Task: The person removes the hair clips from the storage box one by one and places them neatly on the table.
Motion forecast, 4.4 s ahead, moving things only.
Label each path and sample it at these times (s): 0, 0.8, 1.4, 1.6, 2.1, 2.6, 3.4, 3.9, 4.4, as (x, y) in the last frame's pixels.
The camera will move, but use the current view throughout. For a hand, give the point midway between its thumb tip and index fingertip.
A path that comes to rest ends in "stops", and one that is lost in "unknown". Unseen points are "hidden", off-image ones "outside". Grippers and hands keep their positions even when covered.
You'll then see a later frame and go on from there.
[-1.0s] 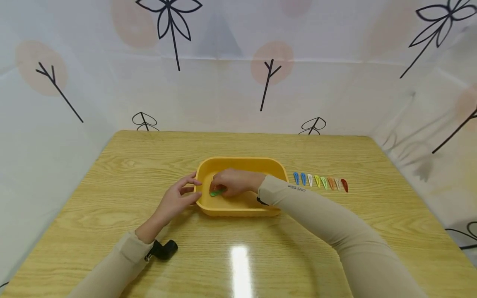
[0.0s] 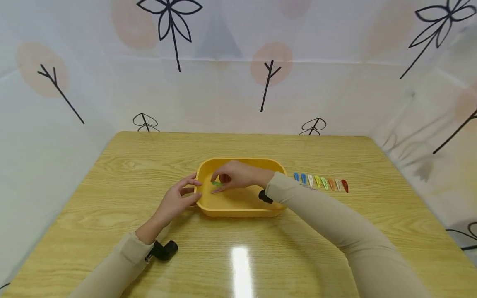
bright green hair clip: (217, 184) (232, 174) (251, 167) (259, 165) (279, 166) (299, 168) (337, 175) (353, 184) (354, 187)
right hand: (221, 188) (239, 174) (258, 167) (267, 165) (287, 165) (308, 169) (346, 175) (362, 183) (363, 185)

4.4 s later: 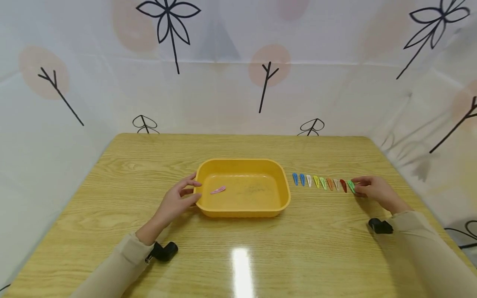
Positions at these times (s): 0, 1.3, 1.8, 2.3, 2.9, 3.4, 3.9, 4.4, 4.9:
right hand: (361, 185) (354, 171) (335, 163) (311, 159) (283, 157) (261, 161) (240, 171) (228, 188) (227, 188)

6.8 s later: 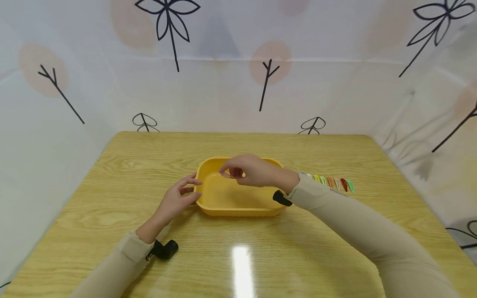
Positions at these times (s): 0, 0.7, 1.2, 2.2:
pink hair clip: (227, 175) (261, 176) (281, 177) (323, 172)
right hand: (234, 176) (267, 178) (289, 180) (331, 173)

